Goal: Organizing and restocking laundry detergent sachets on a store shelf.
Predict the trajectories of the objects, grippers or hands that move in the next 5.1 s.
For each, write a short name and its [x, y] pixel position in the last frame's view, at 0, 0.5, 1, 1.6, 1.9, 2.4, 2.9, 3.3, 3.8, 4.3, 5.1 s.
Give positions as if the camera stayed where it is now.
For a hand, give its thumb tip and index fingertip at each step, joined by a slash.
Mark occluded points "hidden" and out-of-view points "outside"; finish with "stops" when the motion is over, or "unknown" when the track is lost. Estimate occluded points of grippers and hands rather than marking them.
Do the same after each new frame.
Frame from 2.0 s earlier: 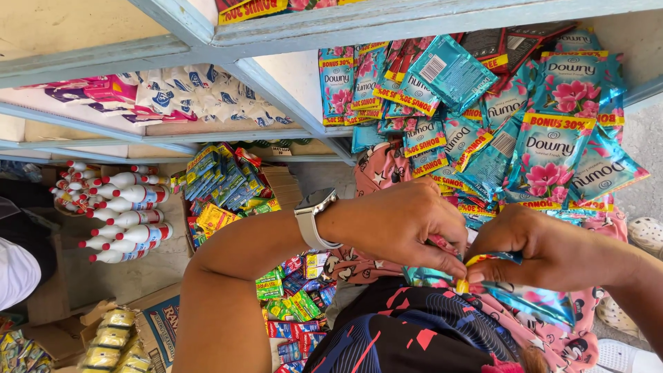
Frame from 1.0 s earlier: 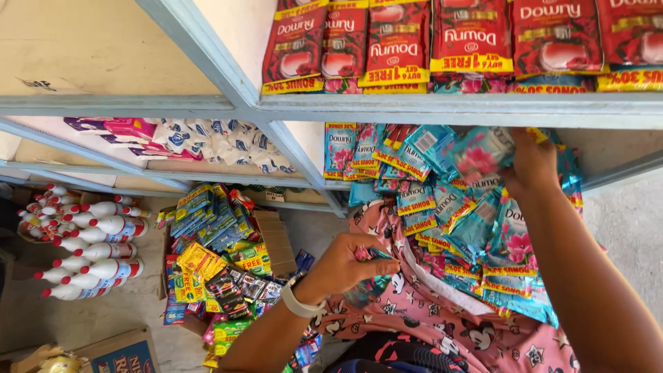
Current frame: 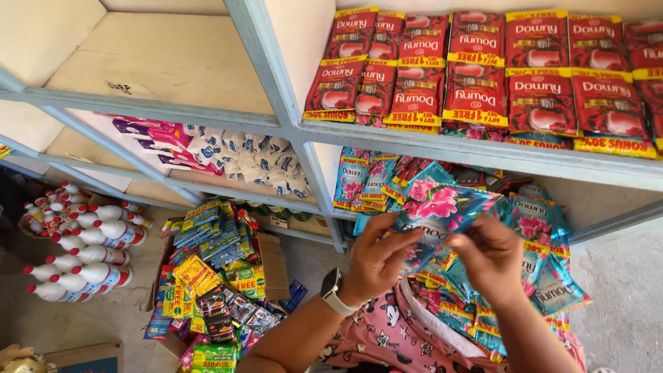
teal Downy sachet pair: [435, 218] [434, 37] [431, 50] [435, 79] [420, 78] stops
red Downy sachet pair: hidden hidden hidden hidden hidden hidden hidden [402, 174] [366, 194] [369, 304] [384, 256]
red Downy sachet pair: hidden hidden hidden hidden hidden hidden hidden [410, 200] [397, 219] [398, 287] [442, 338]
left hand: [412, 248]/[419, 232] [427, 28]/outside [478, 71]/[454, 44] [489, 46]/[471, 16] [491, 287]/[503, 277] [451, 222]/[449, 191] [438, 186]/[419, 160] [398, 154]/[397, 152] [359, 202]/[354, 195] [378, 282]/[388, 274] [395, 322]/[401, 298]
right hand: [448, 236]/[451, 224] [470, 108]/[482, 81] [475, 110]/[481, 85] [476, 104]/[488, 87] [513, 110]/[513, 99] [448, 304]/[444, 293] [443, 329]/[435, 315] [420, 258]/[422, 232] [417, 234]/[420, 223] [400, 288]/[395, 263] [517, 345]/[515, 338]

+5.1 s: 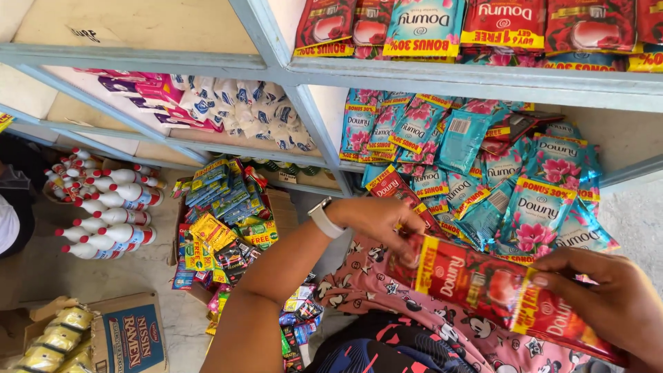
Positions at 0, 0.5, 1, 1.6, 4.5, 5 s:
red Downy sachet pair: [399, 199] [402, 203] [407, 259] [407, 287] [428, 322] [433, 320]
red Downy sachet pair: [461, 278] [456, 316] [499, 280] [443, 310] hidden hidden
red Downy sachet pair: [565, 316] [518, 362] [602, 352] [484, 312] hidden [469, 328]
left hand: [411, 263]/[418, 240] [447, 303]/[447, 286] [406, 253]/[405, 248] [410, 267]/[411, 261] [432, 341]/[431, 336] [434, 348]/[431, 325]
right hand: [541, 281]/[539, 275] [511, 336]/[512, 314] [628, 370]/[622, 359] [452, 304]/[460, 309] [458, 342]/[467, 341] [454, 345]/[449, 338]

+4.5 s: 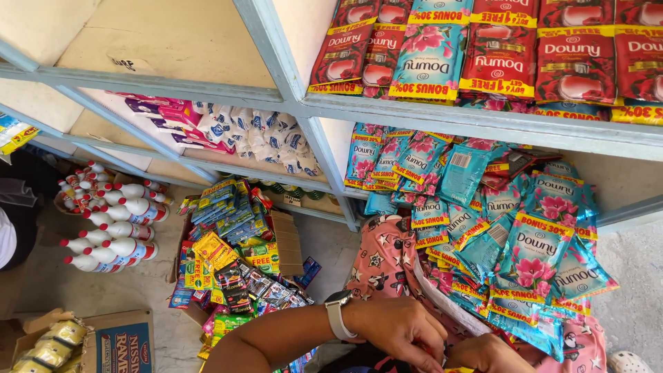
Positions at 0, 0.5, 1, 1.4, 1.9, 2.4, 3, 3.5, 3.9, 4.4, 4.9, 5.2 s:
red Downy sachet pair: [427, 354] [432, 353] [416, 277] [401, 260] [418, 237] [443, 12] [385, 10] [390, 9] [378, 38] stops
red Downy sachet pair: hidden hidden [523, 355] [453, 279] [452, 281] [452, 281] [452, 281] [452, 281] [452, 281] [446, 281] [469, 278] [452, 319]
red Downy sachet pair: hidden [466, 362] [550, 295] [570, 212] [526, 206] [526, 206] [526, 206] [526, 206] [526, 206] [506, 191] [499, 204] [478, 335]
left hand: outside/[429, 370] outside/[430, 358] [428, 294]/[429, 283] [416, 260]/[415, 251] [427, 222]/[432, 214] [372, 87]/[393, 46] [417, 22]/[394, 4] [425, 30]/[396, 5] [463, 98]/[465, 68] [453, 262]/[450, 247] [459, 278]/[456, 256] [453, 268]/[469, 256]
right hand: outside outside [519, 273]/[512, 272] [647, 180]/[637, 186] [425, 272]/[437, 244] [499, 74]/[517, 35] [485, 50]/[508, 18] [472, 70]/[490, 44] [542, 189]/[546, 185] [466, 295]/[478, 278] [491, 248]/[481, 249] [465, 299]/[466, 305]

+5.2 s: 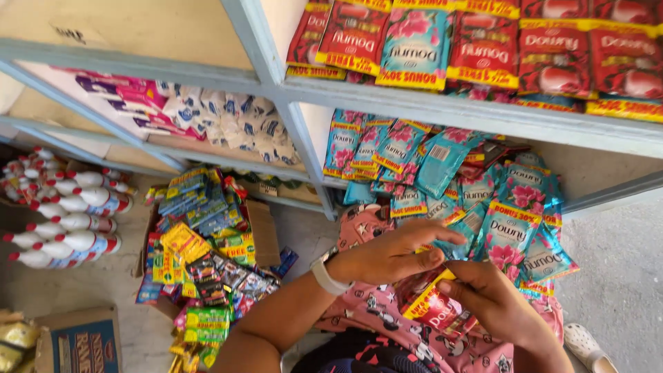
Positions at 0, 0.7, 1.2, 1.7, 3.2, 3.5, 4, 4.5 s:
red Downy sachet pair: [435, 303] [422, 319] [420, 323] [417, 315] [427, 326] [414, 323] [357, 238] [366, 220]
red Downy sachet pair: [461, 316] [451, 333] [451, 336] [439, 334] [453, 320] [442, 330] [479, 282] [449, 144]
left hand: [438, 253]/[452, 241] [437, 308]/[424, 302] [435, 306]/[424, 301] [421, 327]/[415, 312] [426, 335]/[423, 322] [419, 355]/[416, 340] [381, 245]/[380, 246] [362, 203]/[369, 204]
right hand: [446, 282]/[447, 288] [439, 312]/[450, 319] [442, 310]/[450, 317] [428, 326]/[432, 325] [440, 332]/[436, 329] [426, 356]/[434, 342] [460, 278]/[456, 272] [553, 153]/[584, 142]

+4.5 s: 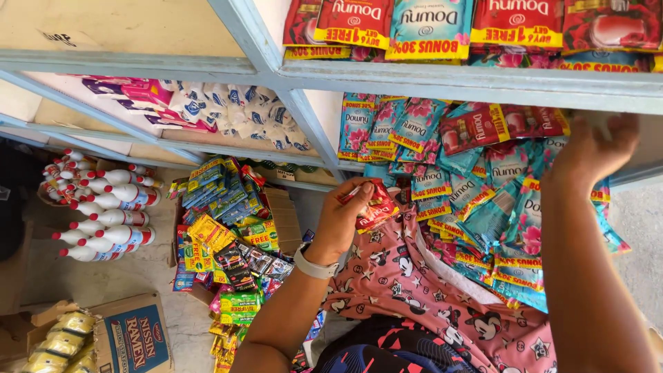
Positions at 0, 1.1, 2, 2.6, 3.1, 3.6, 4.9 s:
red Downy sachet pair: [373, 205] outside outside outside outside outside outside
left hand: [368, 188]/[377, 188] [365, 90]/[334, 36] [384, 41]/[350, 8] [377, 39]/[355, 17] [377, 45]/[357, 30] [367, 42]/[347, 20] [400, 136]/[394, 131]
right hand: [583, 117]/[620, 102] outside outside outside outside [387, 38]/[377, 16] [464, 220]/[465, 217]

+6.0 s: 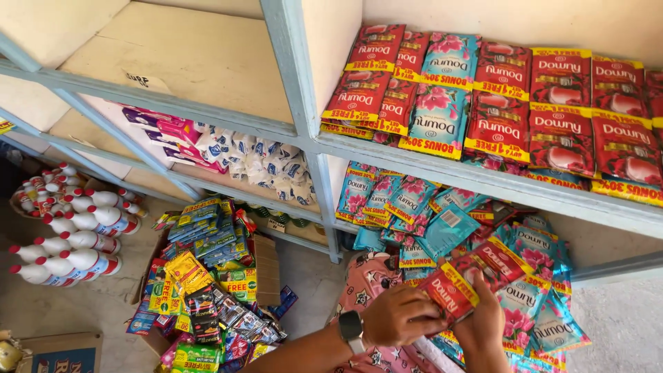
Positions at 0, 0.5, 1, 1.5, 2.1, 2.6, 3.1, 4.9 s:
red Downy sachet pair: [473, 278] [510, 107] [453, 93] [448, 95] stops
teal sachet with barcode: [448, 230] [448, 230] [448, 230] [448, 230] [448, 230] [448, 230] [448, 230] [417, 240]
left hand: [431, 330]/[446, 326] [467, 213]/[474, 218] [458, 168]/[460, 145] [455, 163]/[450, 145] [439, 193]/[440, 172] [366, 253]/[366, 247] [407, 207]/[402, 193] [406, 232]/[403, 228]
right hand: [479, 272]/[459, 258] [515, 94]/[539, 57] [444, 100]/[441, 72] [458, 81]/[466, 63] [509, 75]/[505, 60] [396, 331]/[393, 319] [381, 348]/[379, 331] outside

